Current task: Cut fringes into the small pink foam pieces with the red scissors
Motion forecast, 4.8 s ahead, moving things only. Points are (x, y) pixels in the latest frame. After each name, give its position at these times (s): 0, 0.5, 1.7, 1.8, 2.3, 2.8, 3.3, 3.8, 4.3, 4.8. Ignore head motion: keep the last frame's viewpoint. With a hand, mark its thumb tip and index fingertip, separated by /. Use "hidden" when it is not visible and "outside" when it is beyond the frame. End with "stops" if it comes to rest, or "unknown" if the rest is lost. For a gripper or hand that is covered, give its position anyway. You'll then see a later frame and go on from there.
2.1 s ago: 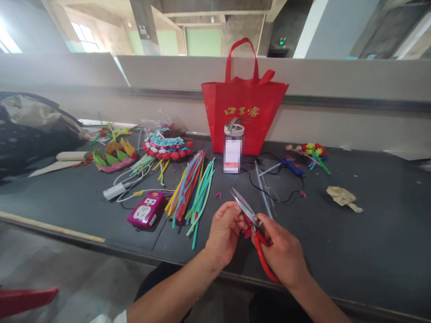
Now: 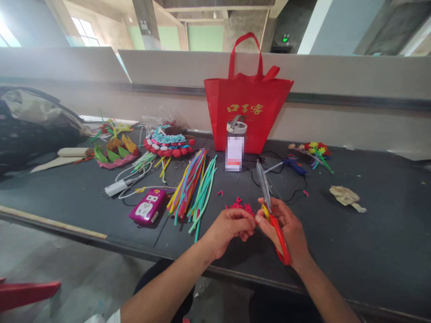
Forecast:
red-handled scissors: (270, 212) (261, 215) (258, 220) (257, 220) (257, 221) (257, 221) (257, 222) (257, 222) (262, 219) (269, 211)
small pink foam piece: (255, 220) (237, 196) (241, 202) (241, 202) (242, 206) (242, 208) (240, 203) (242, 209) (244, 208) (252, 215)
left hand: (259, 225)/(257, 226) (238, 201)/(237, 202) (243, 206)/(240, 205) (242, 205)/(240, 205) (242, 205)/(240, 205) (242, 205)/(241, 205) (241, 205)/(241, 206) (242, 205)/(241, 206) (246, 208)/(244, 211) (256, 223)/(255, 226)
right hand: (258, 218)/(260, 202) (263, 222)/(260, 204) (261, 230)/(257, 212) (261, 230)/(257, 212) (261, 230)/(257, 212) (262, 230)/(256, 212) (260, 230)/(256, 212) (261, 231)/(256, 213) (256, 221)/(259, 208) (257, 214)/(262, 200)

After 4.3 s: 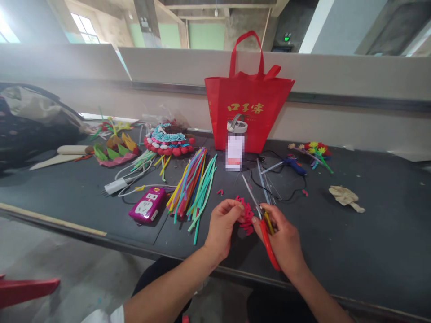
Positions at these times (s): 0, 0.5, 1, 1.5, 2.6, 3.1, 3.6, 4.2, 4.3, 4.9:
red-handled scissors: (261, 218) (268, 210) (271, 210) (256, 216) (257, 221) (257, 221) (268, 211) (275, 209) (275, 209) (257, 214)
small pink foam piece: (243, 207) (251, 213) (253, 212) (235, 200) (238, 205) (238, 206) (250, 213) (254, 216) (255, 217) (238, 202)
left hand: (245, 207)/(243, 210) (255, 221)/(254, 224) (253, 214)/(251, 217) (236, 200)/(234, 202) (237, 201)/(238, 203) (237, 201)/(238, 203) (250, 210)/(248, 214) (254, 214)/(256, 221) (256, 216)/(257, 222) (238, 201)/(237, 206)
right hand: (255, 220)/(258, 207) (256, 213)/(261, 199) (259, 214)/(262, 199) (262, 224)/(257, 207) (264, 227)/(255, 211) (264, 227)/(255, 211) (257, 215)/(262, 199) (259, 214)/(263, 199) (259, 215)/(263, 199) (263, 224)/(256, 205)

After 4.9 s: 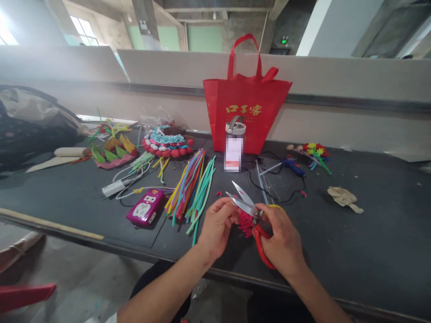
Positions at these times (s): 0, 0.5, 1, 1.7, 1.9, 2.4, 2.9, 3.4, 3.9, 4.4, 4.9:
red-handled scissors: (256, 216) (253, 219) (253, 220) (253, 220) (253, 220) (252, 220) (253, 221) (277, 213) (279, 211) (274, 215) (256, 221)
small pink foam piece: (237, 204) (238, 202) (237, 206) (238, 207) (238, 207) (237, 203) (239, 206) (253, 213) (256, 219) (254, 215) (240, 202)
left hand: (237, 203)/(236, 208) (240, 205)/(238, 208) (239, 204)/(238, 207) (240, 206)/(237, 208) (239, 204)/(238, 207) (238, 205)/(236, 208) (238, 205)/(238, 207) (253, 215)/(252, 223) (255, 218)/(256, 222) (255, 218)/(253, 220) (243, 210)/(240, 208)
right hand: (262, 226)/(255, 207) (258, 227)/(253, 209) (258, 229)/(252, 211) (258, 229)/(252, 211) (259, 229)/(253, 211) (260, 228)/(253, 211) (260, 226)/(253, 211) (261, 216)/(265, 201) (261, 217)/(266, 200) (260, 217)/(265, 202) (259, 231)/(254, 211)

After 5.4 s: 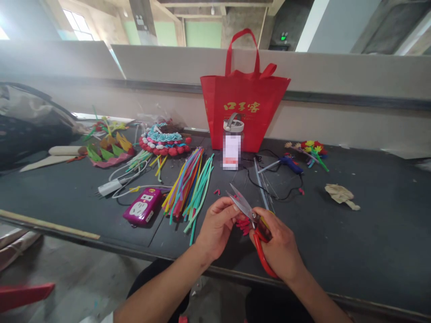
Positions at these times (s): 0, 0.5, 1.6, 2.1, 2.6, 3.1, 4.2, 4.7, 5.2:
red-handled scissors: (254, 222) (254, 222) (272, 216) (269, 218) (270, 216) (254, 218) (254, 221) (261, 218) (267, 218)
small pink foam piece: (238, 205) (236, 205) (245, 208) (250, 217) (251, 219) (236, 202) (239, 207) (233, 199) (225, 200)
left hand: (241, 208)/(238, 207) (240, 208)/(238, 206) (244, 210)/(245, 213) (251, 220)/(251, 224) (256, 221)/(252, 222) (239, 207)/(238, 205) (238, 206)/(237, 205) (234, 199)/(232, 200) (218, 195)/(222, 194)
right hand: (256, 229)/(251, 211) (256, 230)/(250, 212) (258, 216)/(262, 201) (253, 220)/(258, 201) (256, 217)/(261, 201) (258, 227)/(252, 208) (258, 227)/(252, 212) (258, 220)/(259, 207) (260, 217)/(264, 206)

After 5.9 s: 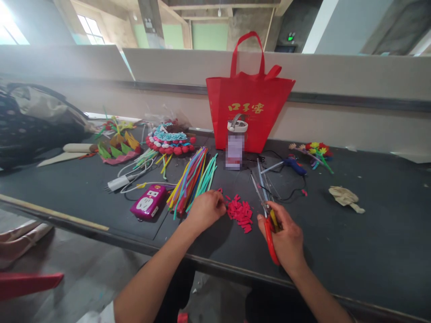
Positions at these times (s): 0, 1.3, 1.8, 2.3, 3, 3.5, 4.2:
red-handled scissors: (267, 215) (255, 220) (255, 220) (267, 215) (269, 218) (269, 215) (256, 218)
small pink foam piece: (226, 205) (241, 205) (242, 204) (243, 200) (250, 216) (252, 213) (240, 198)
left hand: (221, 206)/(224, 207) (244, 204)/(242, 203) (243, 203)/(241, 203) (245, 207)/(243, 204) (251, 222)/(253, 222) (253, 219)/(252, 220) (243, 206)/(240, 204)
right hand: (261, 217)/(264, 205) (257, 226)/(253, 209) (257, 226)/(253, 210) (260, 217)/(262, 203) (255, 221)/(258, 205) (257, 215)/(261, 200) (261, 226)/(254, 207)

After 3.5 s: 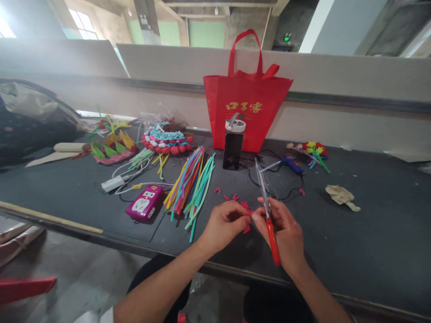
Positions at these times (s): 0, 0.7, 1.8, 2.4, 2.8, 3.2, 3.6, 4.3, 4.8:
red-handled scissors: (268, 215) (255, 218) (260, 217) (272, 215) (272, 217) (259, 213) (254, 218) stops
small pink foam piece: (251, 214) (239, 198) (237, 198) (251, 214) (254, 218) (240, 200) (238, 197) stops
left hand: (252, 219)/(251, 220) (242, 207)/(239, 205) (241, 204)/(239, 204) (251, 221)/(251, 221) (258, 222)/(255, 221) (242, 206)/(240, 205) (240, 205)/(237, 205) stops
right hand: (256, 216)/(260, 200) (260, 226)/(253, 207) (258, 220)/(257, 207) (257, 216)/(260, 200) (258, 216)/(261, 201) (258, 221)/(256, 204) (258, 225)/(252, 207) stops

